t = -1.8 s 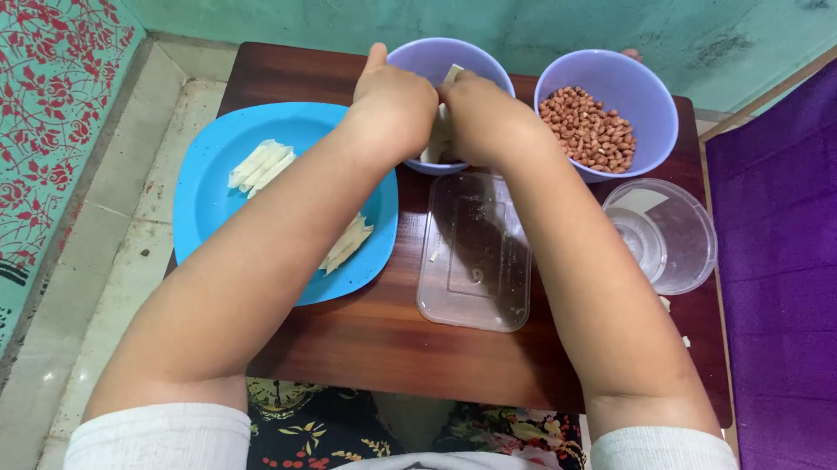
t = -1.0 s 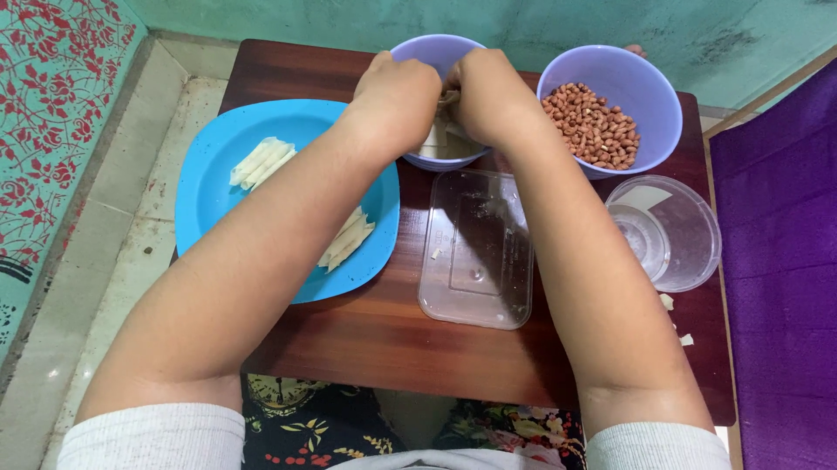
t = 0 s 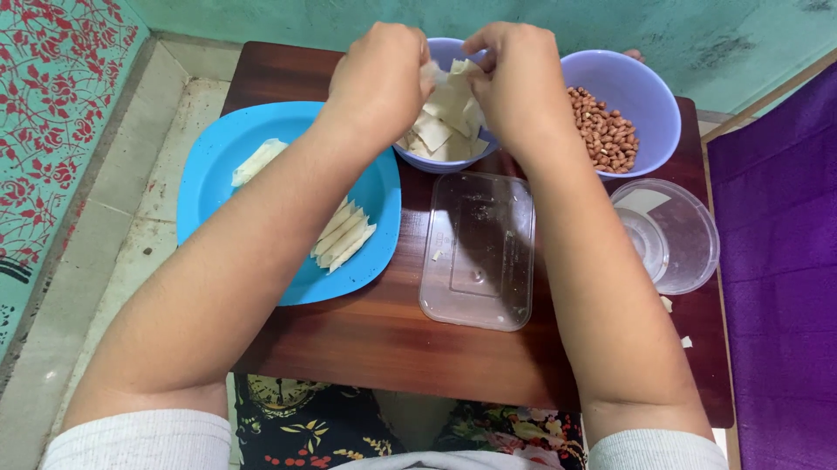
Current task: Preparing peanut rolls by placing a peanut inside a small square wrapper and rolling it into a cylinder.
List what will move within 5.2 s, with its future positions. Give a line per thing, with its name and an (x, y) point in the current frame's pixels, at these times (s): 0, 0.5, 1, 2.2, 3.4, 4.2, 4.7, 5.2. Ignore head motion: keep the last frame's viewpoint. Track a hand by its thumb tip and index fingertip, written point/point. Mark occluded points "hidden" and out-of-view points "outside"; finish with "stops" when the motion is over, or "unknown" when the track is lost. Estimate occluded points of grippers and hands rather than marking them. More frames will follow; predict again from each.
small square pastry wrapper: (445, 86) (436, 106) (436, 103) (450, 97) (455, 99) (466, 53) (491, 244) (490, 273)
left hand: (417, 85)/(416, 72) (392, 126)/(403, 130) (389, 122)/(418, 106) (428, 119)/(428, 75) (447, 122)/(430, 16) (454, 43)/(462, 10) (466, 233)/(486, 174) (474, 256)/(492, 231)
right hand: (480, 78)/(470, 50) (461, 145)/(438, 114) (466, 140)/(450, 113) (483, 107)/(441, 64) (485, 97)/(453, 17) (463, 85)/(459, 48) (511, 235)/(497, 218) (508, 281)/(496, 240)

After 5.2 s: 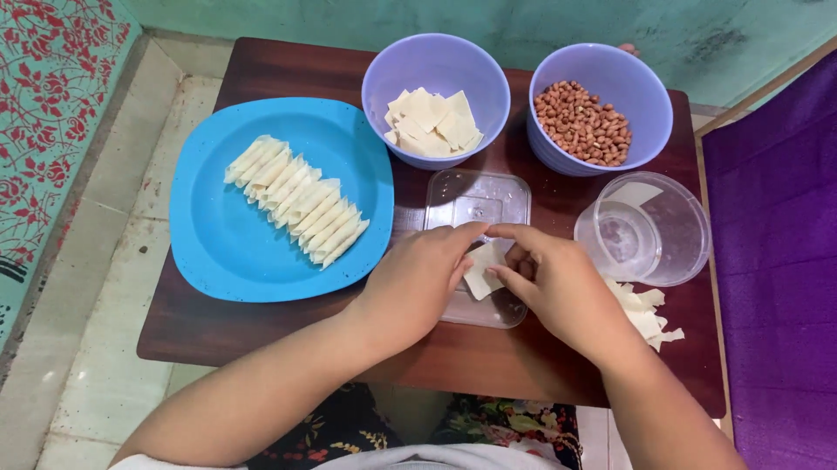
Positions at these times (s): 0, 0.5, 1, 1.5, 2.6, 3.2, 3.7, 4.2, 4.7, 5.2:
left hand: (468, 254)/(485, 228) (474, 258)/(471, 250) (468, 274)/(472, 253) (469, 264)/(485, 233) (465, 257)/(459, 254) (485, 264)/(486, 255) (585, 105)/(585, 106) (594, 115)/(582, 126) (595, 119)/(583, 136) (564, 110)/(569, 109)
right hand: (502, 277)/(490, 237) (488, 268)/(480, 245) (495, 299)/(487, 267) (505, 259)/(490, 221) (477, 280)/(476, 259) (515, 268)/(508, 255) (650, 128)/(637, 112) (633, 139)/(619, 138) (619, 137)/(607, 127) (634, 115)/(617, 113)

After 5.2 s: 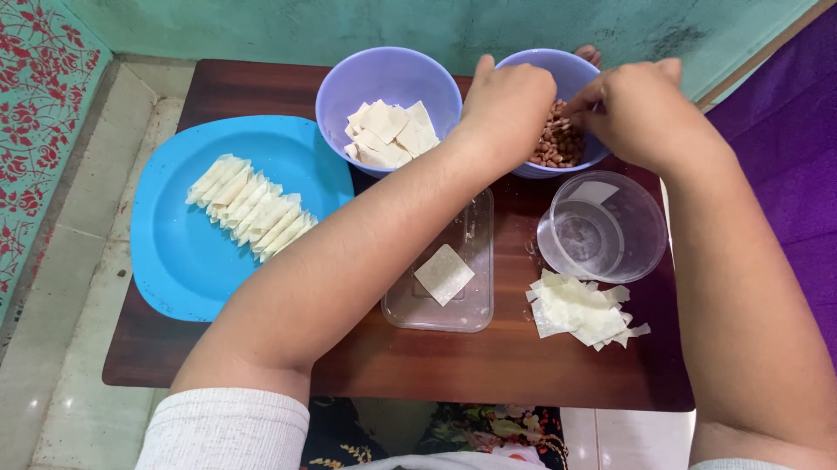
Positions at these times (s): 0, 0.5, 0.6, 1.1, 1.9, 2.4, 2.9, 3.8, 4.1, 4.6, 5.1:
left hand: (524, 118)/(528, 116) (535, 112)/(526, 124) (518, 109)/(519, 119) (529, 101)/(530, 106) (430, 286)/(437, 279) (429, 283)/(436, 278) (427, 280)/(435, 276) (429, 287)/(431, 273) (433, 290)/(444, 274) (427, 285)/(447, 268) (427, 289)/(440, 289)
right hand: (591, 119)/(575, 118) (565, 142)/(553, 139) (569, 145)/(558, 136) (559, 119)/(555, 95) (446, 304)/(436, 293) (447, 295)/(439, 285) (456, 288)/(446, 278) (445, 288)/(444, 279) (446, 289)/(445, 283) (450, 294)/(448, 284) (452, 297)/(449, 294)

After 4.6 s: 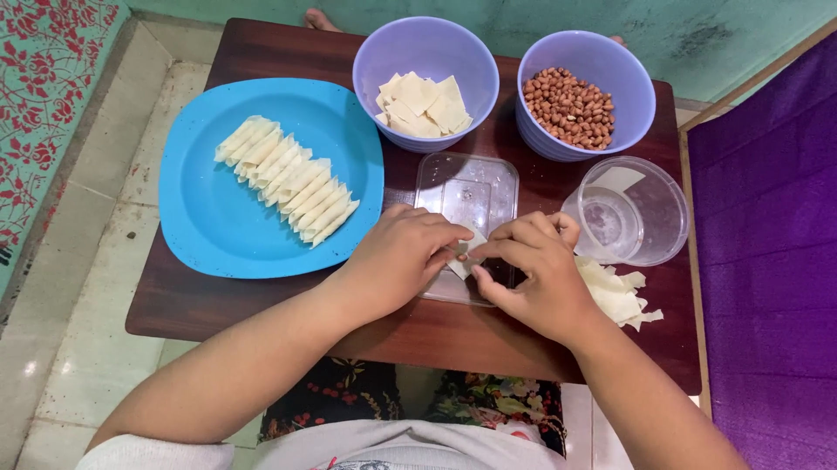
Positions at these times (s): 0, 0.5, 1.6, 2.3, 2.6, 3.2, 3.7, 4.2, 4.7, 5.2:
left hand: (448, 256)/(471, 240) (448, 260)/(461, 261) (460, 254)/(458, 255) (458, 255)/(455, 257) (457, 261)/(455, 259) (459, 260)/(456, 256) (461, 257)/(454, 255) (460, 254)/(455, 250) stops
right hand: (472, 265)/(472, 256) (473, 269)/(471, 266) (471, 258)/(470, 254) (472, 257)/(475, 244) (471, 260)/(473, 251) (472, 262)/(471, 253) (471, 261)/(471, 251) (471, 256)/(471, 248) (472, 252)/(472, 246) (649, 195)/(612, 196)

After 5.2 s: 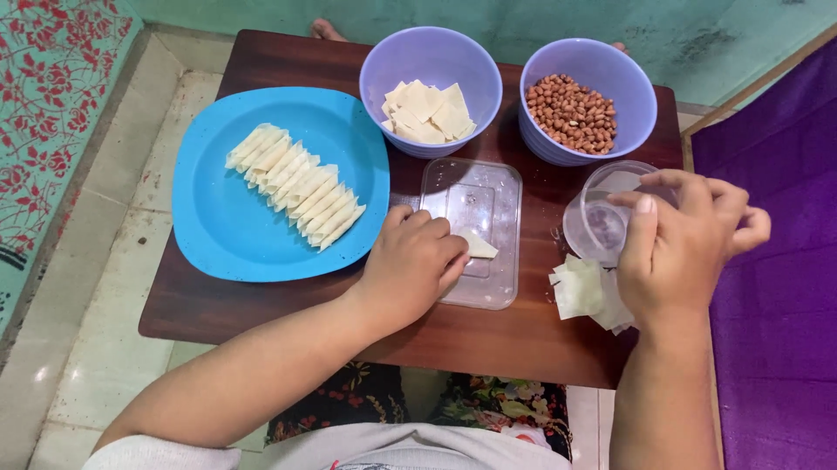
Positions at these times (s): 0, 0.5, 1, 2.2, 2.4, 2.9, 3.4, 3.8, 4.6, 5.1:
left hand: (462, 254)/(457, 252) (460, 257)/(452, 257) (460, 264)/(458, 258) (463, 255)/(459, 259) (463, 255)/(460, 258) (462, 255)/(461, 253) (461, 255)/(460, 252) (463, 250)/(461, 248) (462, 241)/(460, 239) (462, 238)/(460, 235)
right hand: (644, 200)/(609, 201) (583, 211)/(596, 216) (512, 272)/(484, 228) (497, 269)/(469, 229) (493, 272)/(467, 238) (477, 264)/(472, 251) (474, 251)/(475, 246) (475, 255)/(473, 247) (472, 245)/(472, 232) (474, 241)/(472, 235)

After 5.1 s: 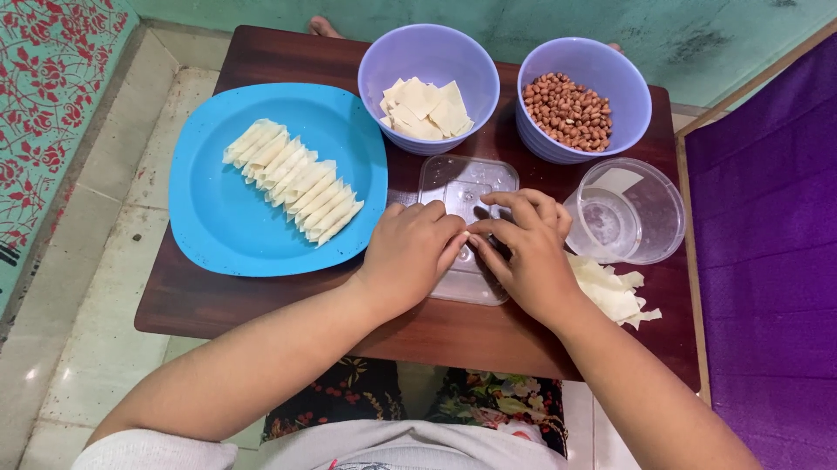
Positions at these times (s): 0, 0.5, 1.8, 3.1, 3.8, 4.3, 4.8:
left hand: (460, 234)/(458, 231) (461, 231)/(460, 231) (464, 232)/(462, 230) (466, 237)/(465, 228) (472, 238)/(469, 232) (472, 237)/(466, 231) (476, 248)/(482, 230)

